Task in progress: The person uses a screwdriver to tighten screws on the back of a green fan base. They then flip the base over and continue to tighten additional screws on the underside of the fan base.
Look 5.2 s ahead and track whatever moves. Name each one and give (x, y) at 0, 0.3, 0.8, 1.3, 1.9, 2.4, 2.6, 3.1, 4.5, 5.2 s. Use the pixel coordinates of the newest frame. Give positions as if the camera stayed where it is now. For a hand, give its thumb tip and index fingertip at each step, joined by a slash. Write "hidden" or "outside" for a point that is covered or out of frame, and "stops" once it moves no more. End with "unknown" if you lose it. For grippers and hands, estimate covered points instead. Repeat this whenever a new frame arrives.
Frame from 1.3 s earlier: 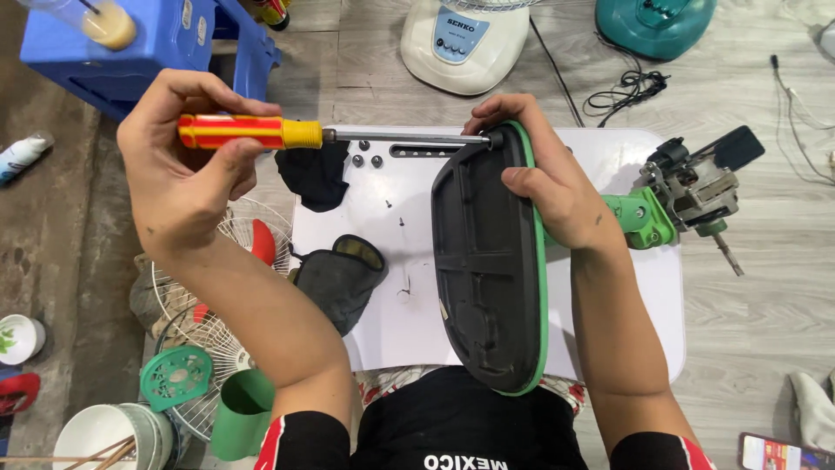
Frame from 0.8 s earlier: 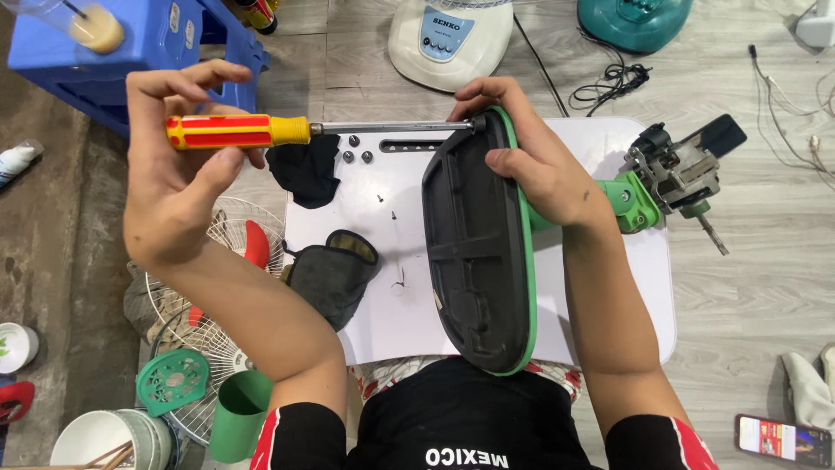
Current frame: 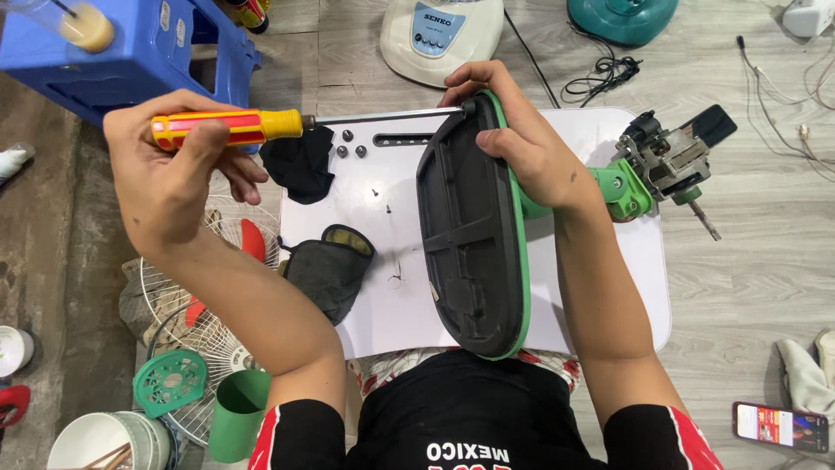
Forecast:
left hand: (222, 121)/(237, 122) (227, 110)/(232, 104) (242, 149)/(216, 105) (211, 105)/(222, 128) (237, 151)/(207, 85) (240, 143)/(221, 112) (247, 140)/(207, 94) (241, 133)/(239, 124) (250, 151)/(244, 114) (233, 89)/(187, 84)

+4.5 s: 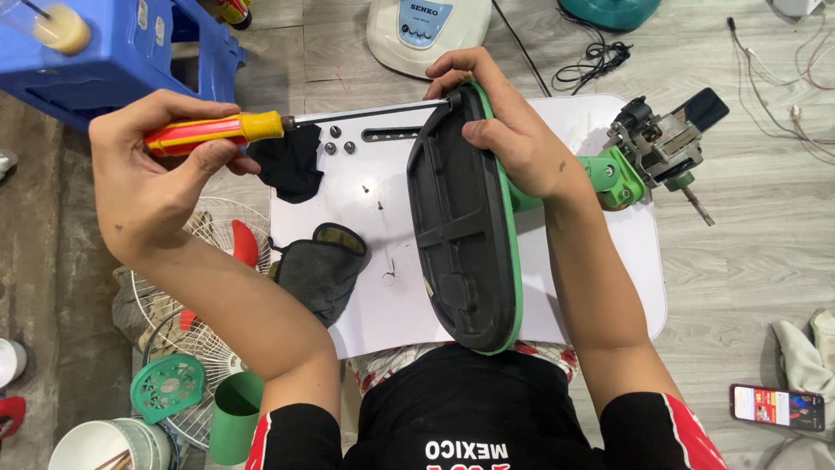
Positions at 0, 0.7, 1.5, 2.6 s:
red and yellow screwdriver: (265, 125) (253, 106) (263, 122) (258, 114)
left hand: (236, 147)/(227, 109) (213, 83)/(165, 79) (225, 141)/(202, 75) (220, 126)/(182, 98)

